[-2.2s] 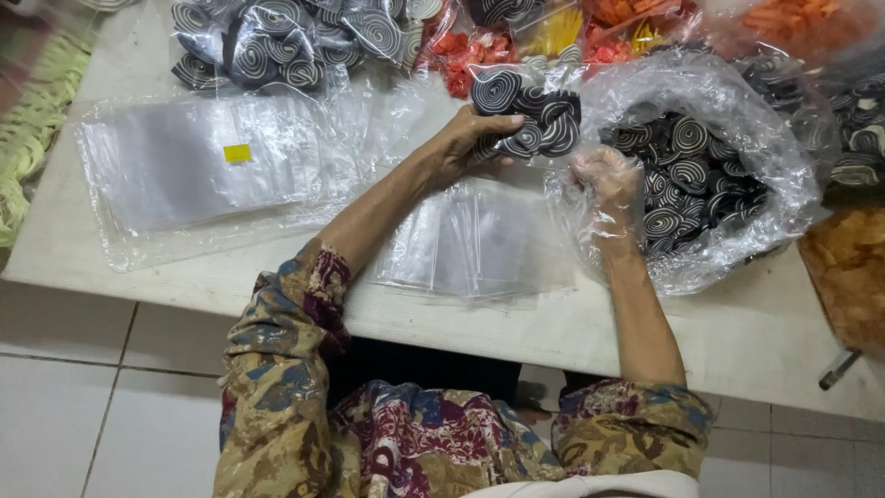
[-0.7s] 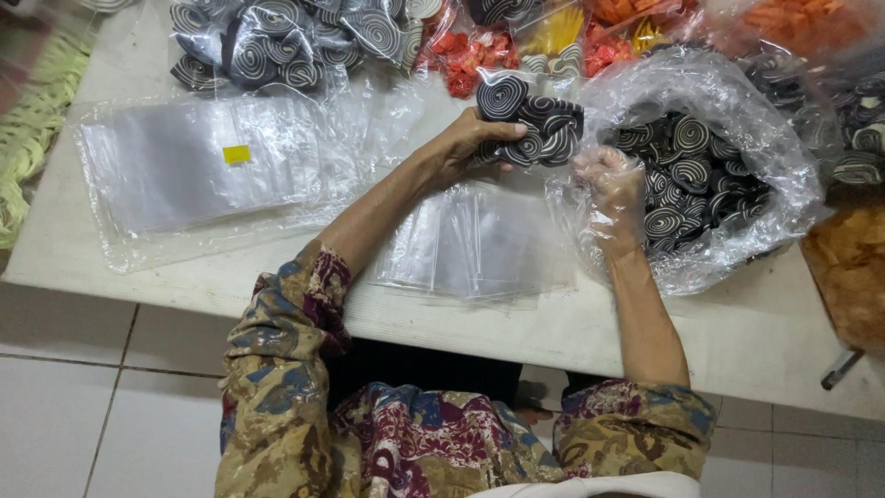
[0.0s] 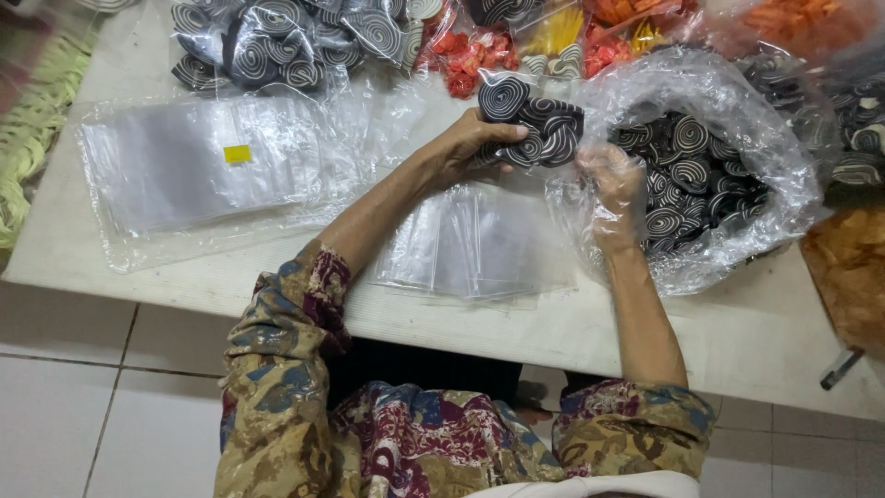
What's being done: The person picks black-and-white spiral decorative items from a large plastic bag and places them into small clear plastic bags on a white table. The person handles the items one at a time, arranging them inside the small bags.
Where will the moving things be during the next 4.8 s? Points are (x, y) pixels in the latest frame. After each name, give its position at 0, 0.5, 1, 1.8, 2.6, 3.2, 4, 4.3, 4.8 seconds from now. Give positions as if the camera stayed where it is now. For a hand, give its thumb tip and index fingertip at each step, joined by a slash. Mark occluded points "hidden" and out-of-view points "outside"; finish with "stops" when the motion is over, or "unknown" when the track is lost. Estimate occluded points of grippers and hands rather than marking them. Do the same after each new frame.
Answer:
small clear bag of black-and-white spirals: (534, 123) (536, 128) (538, 132) (539, 139) (543, 142) (542, 144) stops
left hand: (531, 130)/(527, 123) (532, 139)/(529, 131) (534, 145)/(530, 139) (537, 152)/(535, 142) (539, 155)/(536, 149) (537, 154)/(534, 150) (534, 165)/(534, 158) stops
right hand: (600, 161)/(573, 159) (580, 152)/(580, 148) (576, 154)/(581, 168) (593, 150)/(575, 158) (623, 147)/(602, 138) (607, 134)/(591, 144) (601, 144)/(598, 153) (603, 145)/(599, 150) (605, 142)/(613, 145)

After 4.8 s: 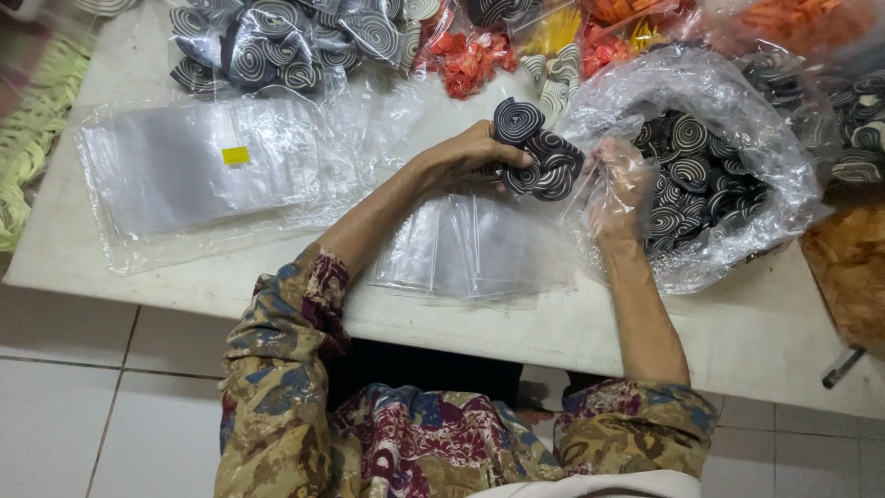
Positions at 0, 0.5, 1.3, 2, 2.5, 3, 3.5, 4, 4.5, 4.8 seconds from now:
small clear bag of black-and-white spirals: (539, 151) (536, 137) (534, 136) (531, 129) (522, 76) (464, 50) (478, 40) (487, 76) stops
left hand: (533, 169)/(532, 161) (541, 124)/(532, 136) (563, 179)/(577, 112) (512, 148)/(568, 122) (503, 93)/(508, 69) (468, 51)/outside (483, 56)/(418, 2) (462, 49)/outside (444, 46)/outside (475, 53)/(463, 1)
right hand: (603, 141)/(612, 144) (595, 148)/(586, 151) (585, 157)/(582, 151) (597, 153)/(581, 149) (591, 148)/(573, 151) (590, 147)/(572, 153) (587, 145)/(571, 152) stops

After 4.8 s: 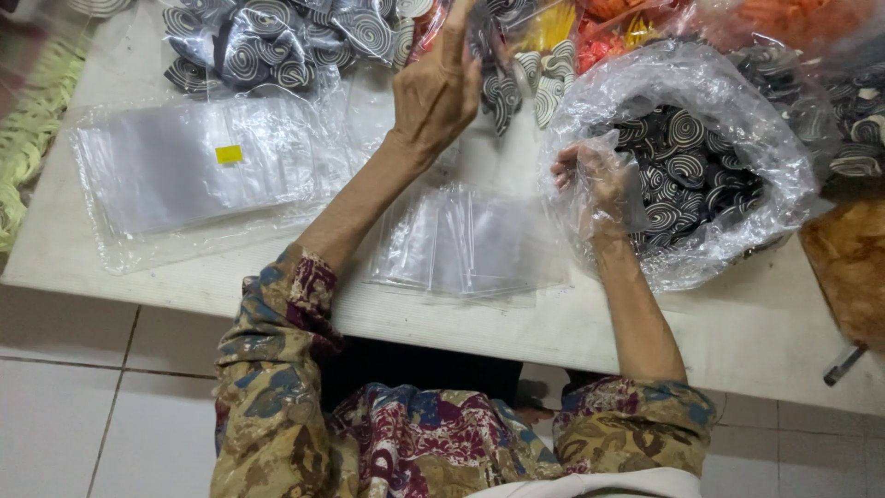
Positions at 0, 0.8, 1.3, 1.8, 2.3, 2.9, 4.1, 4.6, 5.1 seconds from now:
empty small clear plastic bag: hidden (395, 125) (395, 125) (397, 125) (402, 121) (474, 126) (487, 136) (496, 146) (500, 147)
left hand: (472, 56)/(459, 4) (445, 150)/(443, 128) (449, 157)/(447, 140) (447, 143)/(446, 133) (442, 132)/(445, 143) (532, 136)/(540, 136) (530, 123)/(539, 117) (540, 146)/(544, 126) (541, 145)/(553, 121)
right hand: (580, 146)/(564, 156) (581, 139)/(559, 153) (581, 142)/(559, 155) (580, 140)/(560, 154) (573, 150)/(562, 156) (569, 169)/(556, 149) (626, 127)/(625, 135) (545, 161)/(559, 140) (544, 163)/(556, 147)

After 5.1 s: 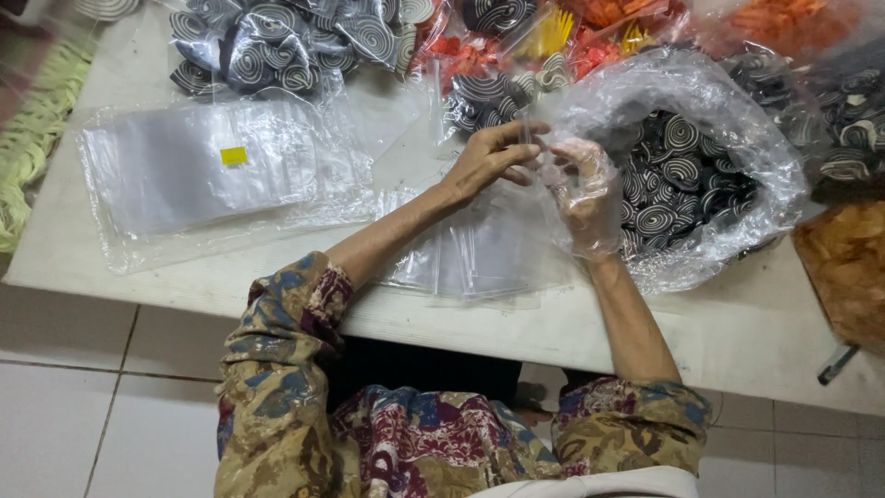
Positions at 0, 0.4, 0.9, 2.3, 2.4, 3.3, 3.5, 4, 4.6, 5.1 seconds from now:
empty small clear plastic bag: (498, 152) (501, 155) (503, 157) (502, 171) (503, 171) (508, 175) stops
left hand: (538, 150)/(549, 127) (541, 153)/(550, 125) (544, 162)/(549, 126) (547, 177)/(551, 142) (547, 178)/(551, 143) (545, 177)/(552, 152) (547, 174)/(552, 153) (544, 174)/(550, 161) stops
right hand: (541, 168)/(552, 152) (561, 168)/(561, 154) (538, 172)/(549, 156) (542, 174)/(550, 177) (542, 174)/(551, 175) (562, 185)/(555, 185) (564, 184)/(558, 184) (566, 186)/(560, 186) (549, 182)/(545, 188) (547, 184)/(552, 183)

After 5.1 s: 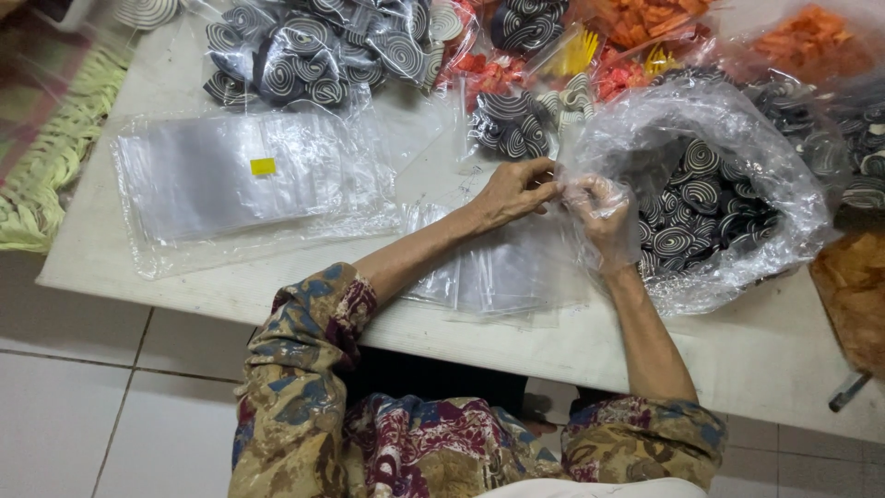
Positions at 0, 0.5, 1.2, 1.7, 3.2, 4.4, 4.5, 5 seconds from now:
empty small clear plastic bag: (523, 188) (525, 188) (525, 189) (528, 183) (564, 146) (566, 126) (571, 122) (546, 100)
left hand: (561, 186)/(564, 173) (563, 185)/(566, 173) (562, 184)/(569, 170) (550, 185)/(560, 175) (551, 193)/(555, 190) (549, 167)/(562, 140) (555, 172)/(560, 170) (551, 164)/(548, 176)
right hand: (561, 194)/(566, 193) (565, 184)/(576, 177) (562, 187)/(573, 177) (560, 192)/(566, 183) (559, 207)/(567, 201) (551, 219)/(551, 209) (558, 213)/(562, 196) (550, 212)/(550, 199)

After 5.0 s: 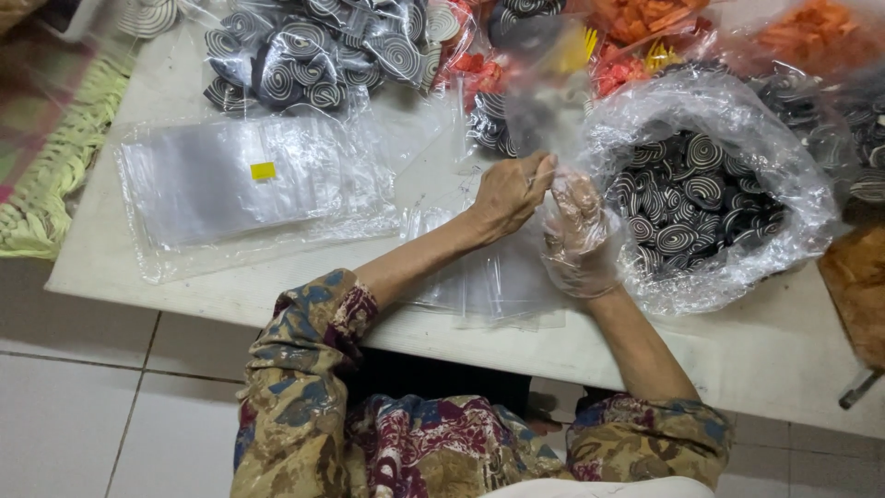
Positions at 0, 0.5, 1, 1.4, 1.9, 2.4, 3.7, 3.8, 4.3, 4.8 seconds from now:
empty small clear plastic bag: (546, 97) (533, 127) (537, 133) (558, 184) (549, 199) stops
left hand: (552, 162)/(550, 174) (551, 202)/(547, 201) (558, 210)/(552, 199) (577, 236)/(565, 231) (559, 217)/(604, 156) (558, 213)/(594, 151) (565, 199)/(585, 137) stops
right hand: (551, 210)/(552, 197) (569, 210)/(572, 202) (574, 207)/(571, 171) (598, 199)/(588, 176) (593, 213)/(594, 177) (584, 205)/(585, 179) (627, 206)/(634, 176) (640, 204)/(633, 174) (643, 197)/(641, 176) (655, 187)/(645, 166)

